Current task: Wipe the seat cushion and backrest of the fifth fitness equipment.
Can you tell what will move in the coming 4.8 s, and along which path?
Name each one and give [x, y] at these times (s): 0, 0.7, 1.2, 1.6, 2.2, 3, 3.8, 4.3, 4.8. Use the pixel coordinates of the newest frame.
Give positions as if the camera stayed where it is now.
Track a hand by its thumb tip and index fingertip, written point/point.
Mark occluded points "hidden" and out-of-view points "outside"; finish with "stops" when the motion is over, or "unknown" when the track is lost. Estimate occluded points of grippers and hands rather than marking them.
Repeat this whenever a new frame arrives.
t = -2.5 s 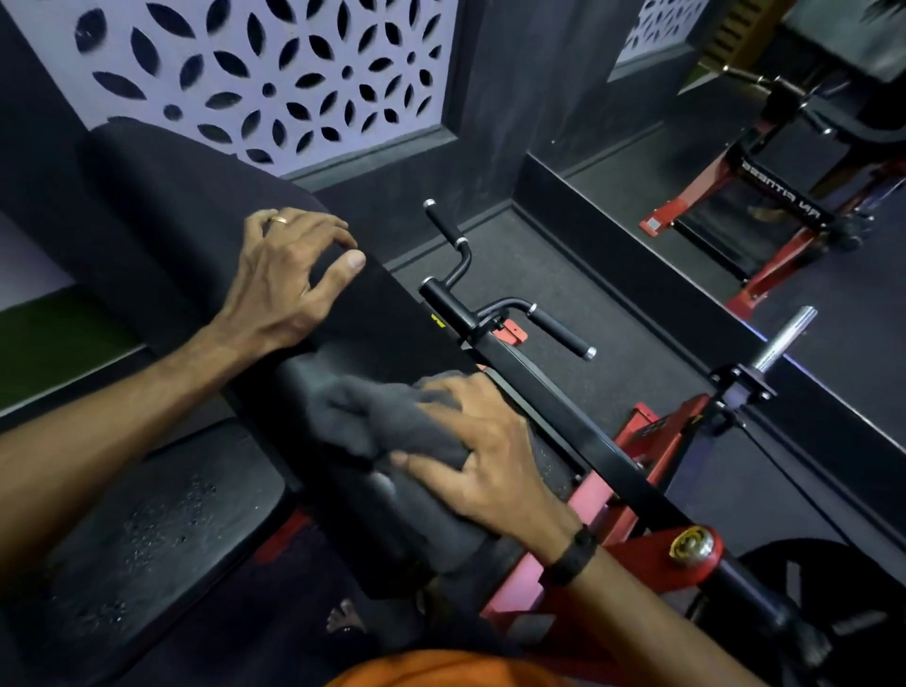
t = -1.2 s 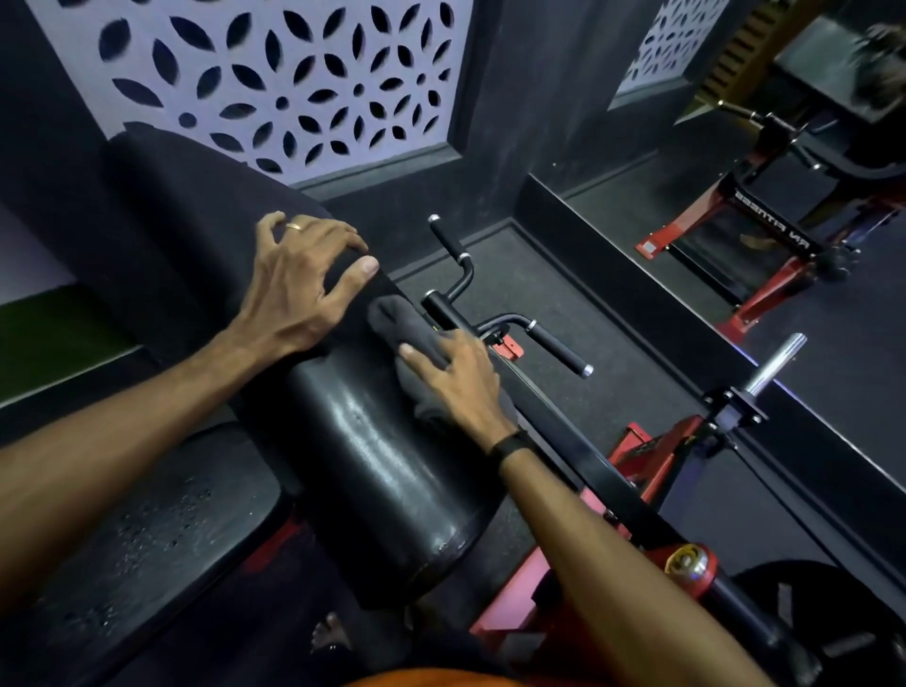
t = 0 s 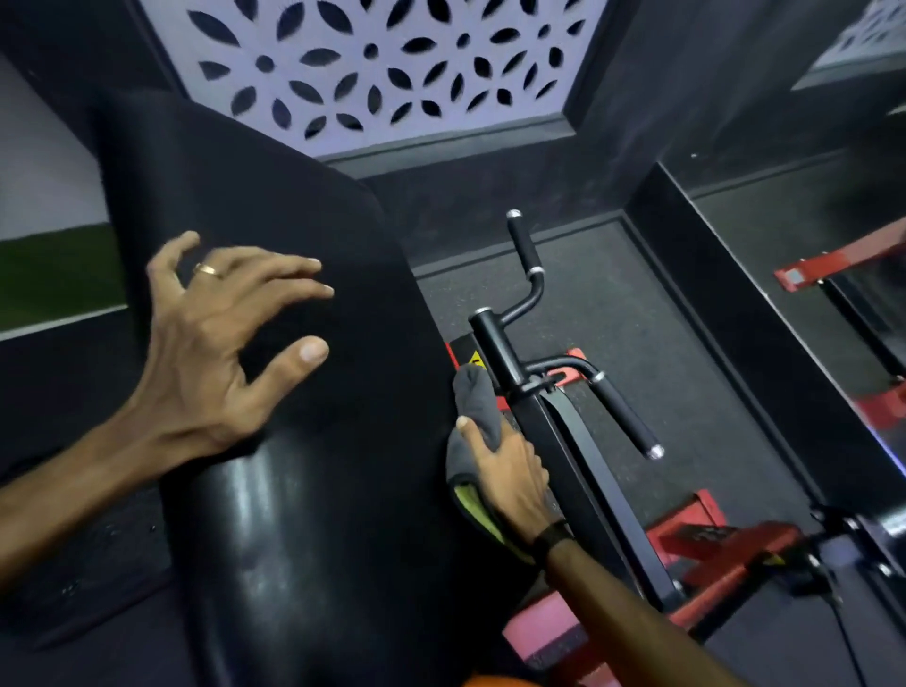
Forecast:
gray and green cleaning cloth: [477, 439] [383, 251] [354, 205] [326, 166] [178, 100] [158, 241] [283, 636] outside outside
left hand: [325, 330]/[324, 297] [285, 222]/[276, 156] [259, 189]/[198, 112] [251, 183]/[166, 85] [197, 160]/[84, 71] outside outside outside outside
right hand: [462, 417]/[482, 426] [370, 222]/[395, 208] [340, 186]/[365, 177] [308, 126]/[330, 145] [34, 89]/[71, 81] [62, 319]/[75, 272] outside/[133, 581] outside outside/[438, 658]

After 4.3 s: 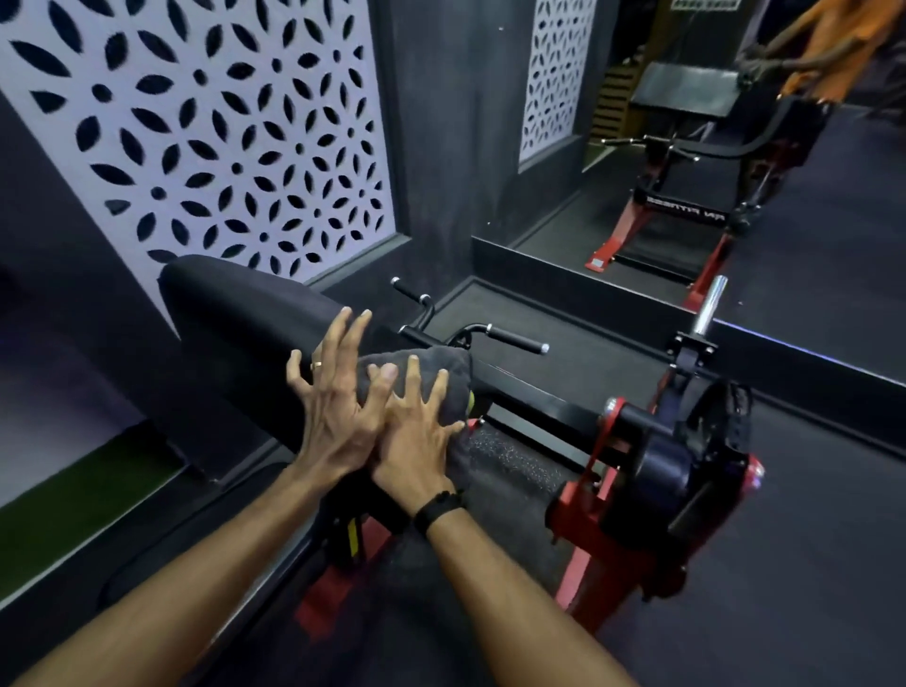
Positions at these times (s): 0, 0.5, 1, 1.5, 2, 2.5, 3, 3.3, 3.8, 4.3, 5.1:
gray and green cleaning cloth: [422, 385] [428, 389] [437, 391] [448, 392] [464, 379] [455, 376] [377, 333] [337, 314] [292, 283] [230, 265] [368, 363]
right hand: [360, 428]/[374, 363] [417, 367]/[441, 363] [455, 370]/[464, 382] [461, 371]/[469, 374] [446, 353]/[462, 359] [437, 351]/[456, 362] [359, 307]/[374, 314] [321, 290]/[335, 296] [259, 263]/[269, 265] [194, 282]/[181, 266] [324, 369]/[307, 339]

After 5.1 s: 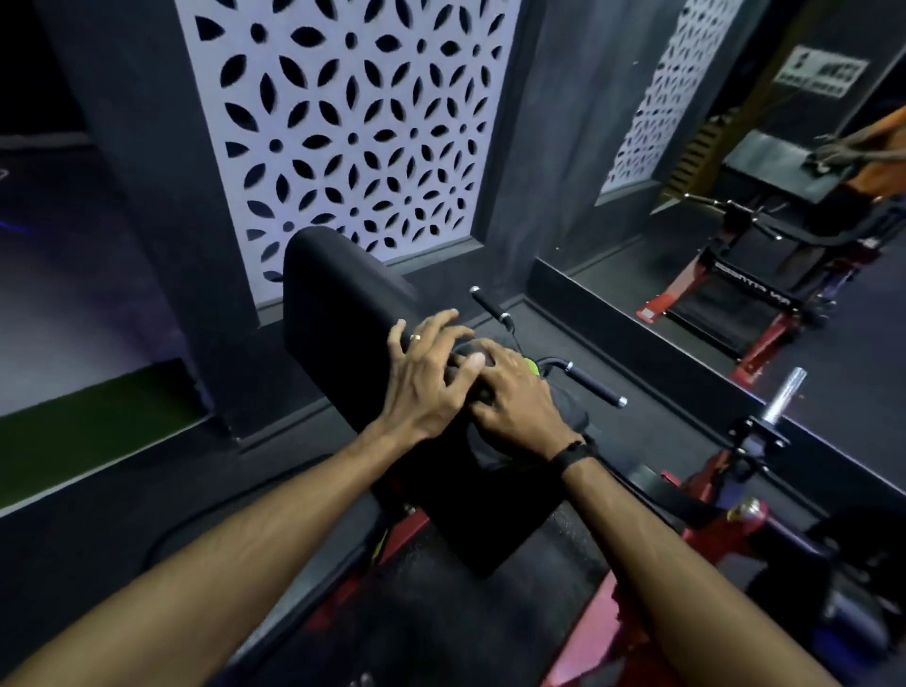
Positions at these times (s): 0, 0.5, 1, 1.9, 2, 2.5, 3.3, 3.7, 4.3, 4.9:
gray and green cleaning cloth: [517, 404] [537, 435] [536, 436] [526, 421] [513, 408] [412, 324] [356, 270] [311, 263] [317, 359] [316, 374]
left hand: [478, 353]/[470, 334] [451, 408]/[449, 366] [351, 352]/[368, 328] [371, 230]/[366, 248] [367, 219]/[349, 244] [303, 163]/[287, 191] [357, 202]/[376, 215] [341, 212]/[379, 227] [321, 270]/[366, 280] [322, 268]/[367, 282]
right hand: [468, 398]/[453, 360] [485, 410]/[537, 383] [471, 414]/[529, 403] [487, 349]/[526, 390] [476, 340]/[514, 378] [396, 277]/[428, 304] [333, 235]/[364, 246] [317, 234]/[335, 269] [316, 348]/[332, 394] [322, 376]/[320, 406]

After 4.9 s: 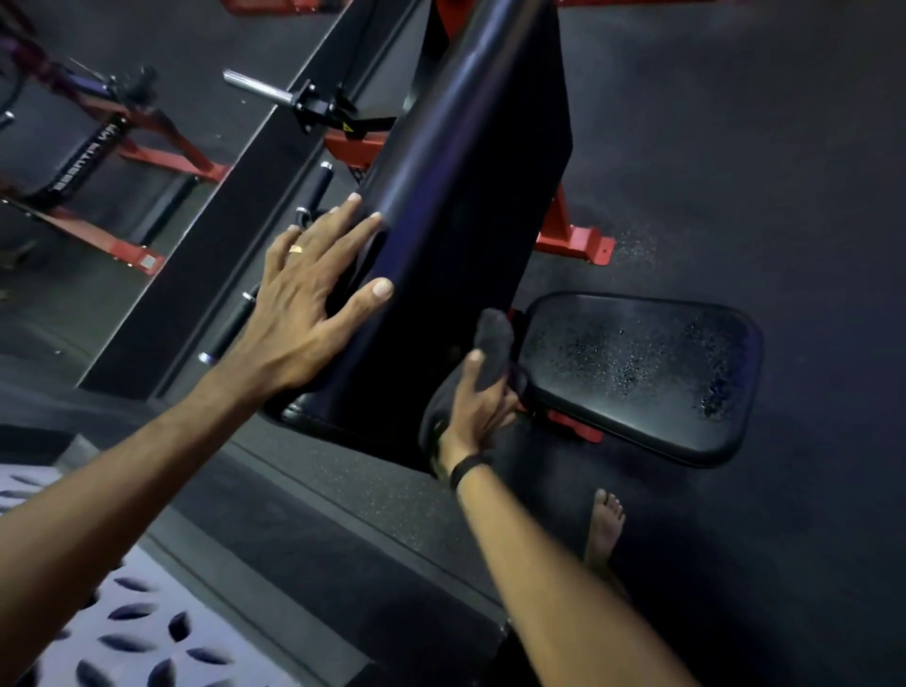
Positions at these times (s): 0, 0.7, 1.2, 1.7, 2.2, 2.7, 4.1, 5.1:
gray and green cleaning cloth: [471, 382] [481, 382] [504, 240] [436, 352] [519, 190] [479, 311] [476, 275] [529, 253]
left hand: [383, 281]/[377, 214] [369, 262]/[373, 220] [376, 270]/[378, 225] [373, 186]/[381, 207] [420, 219]/[404, 150] [436, 236]/[421, 174] [432, 127]/[435, 90] [494, 70]/[478, 59]
right hand: [481, 351]/[505, 358] [488, 349]/[507, 359] [493, 224]/[519, 224] [404, 353]/[440, 322] [501, 179]/[530, 182] [447, 306]/[479, 291] [471, 263]/[507, 254] [517, 240]/[553, 243]

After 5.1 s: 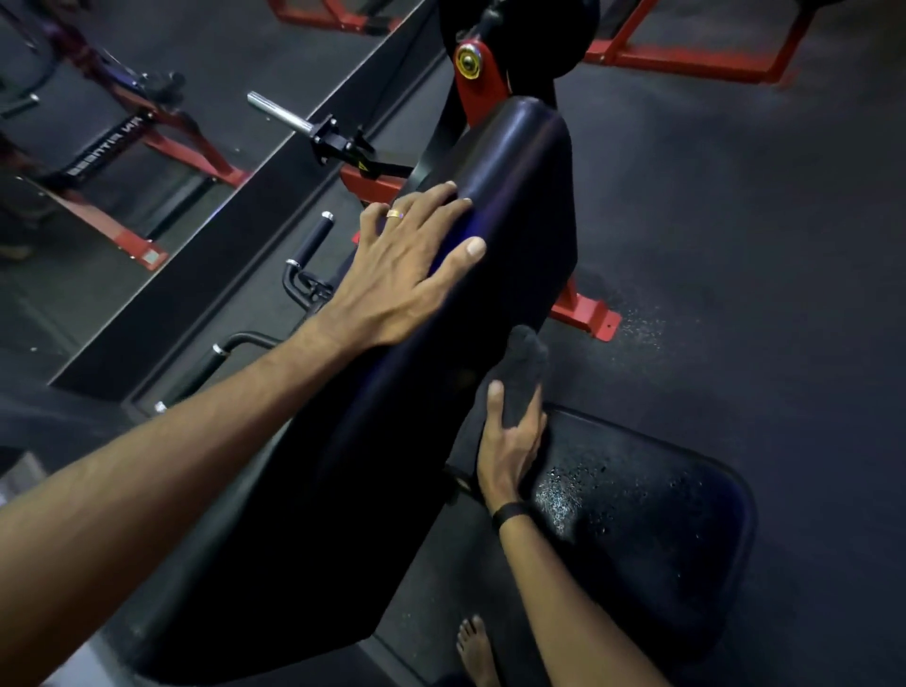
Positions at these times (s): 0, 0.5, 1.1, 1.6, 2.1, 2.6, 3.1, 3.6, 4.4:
gray and green cleaning cloth: [507, 390] [507, 233] [493, 393] [542, 187] [533, 346] [589, 219] [556, 316] [584, 170] [445, 251]
left hand: [474, 239]/[467, 202] [455, 215]/[458, 186] [482, 240]/[462, 200] [509, 175]/[478, 129] [526, 186]/[497, 129] [527, 188]/[503, 129] [525, 190]/[505, 143] [525, 178]/[466, 99] [244, 210]/[314, 223]
right hand: [493, 380]/[536, 376] [503, 226]/[541, 212] [496, 382]/[517, 378] [542, 167]/[574, 161] [551, 317]/[569, 331] [589, 202]/[597, 220] [565, 290]/[578, 308] [569, 163]/[598, 151] [383, 261]/[389, 231]

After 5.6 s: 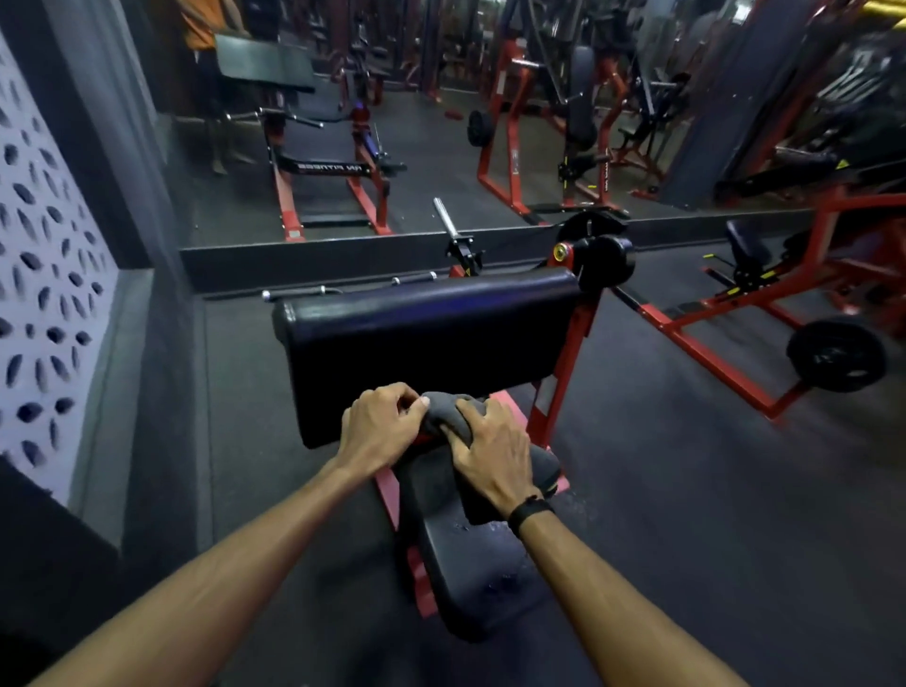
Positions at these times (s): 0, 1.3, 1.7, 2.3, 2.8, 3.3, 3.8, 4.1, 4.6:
gray and green cleaning cloth: [481, 450] [485, 520] [517, 541] [487, 496] [473, 466] [482, 481] [508, 515] [460, 465] [428, 476]
left hand: [427, 397]/[421, 401] [435, 542]/[412, 545] [445, 530]/[417, 541] stops
right hand: [449, 431]/[461, 410] [438, 509]/[459, 467] [496, 535]/[490, 500] [470, 494]/[470, 456] [457, 446]/[464, 432] [468, 468]/[473, 445] [490, 508]/[490, 478] [432, 445]/[451, 443] [390, 492]/[396, 477]

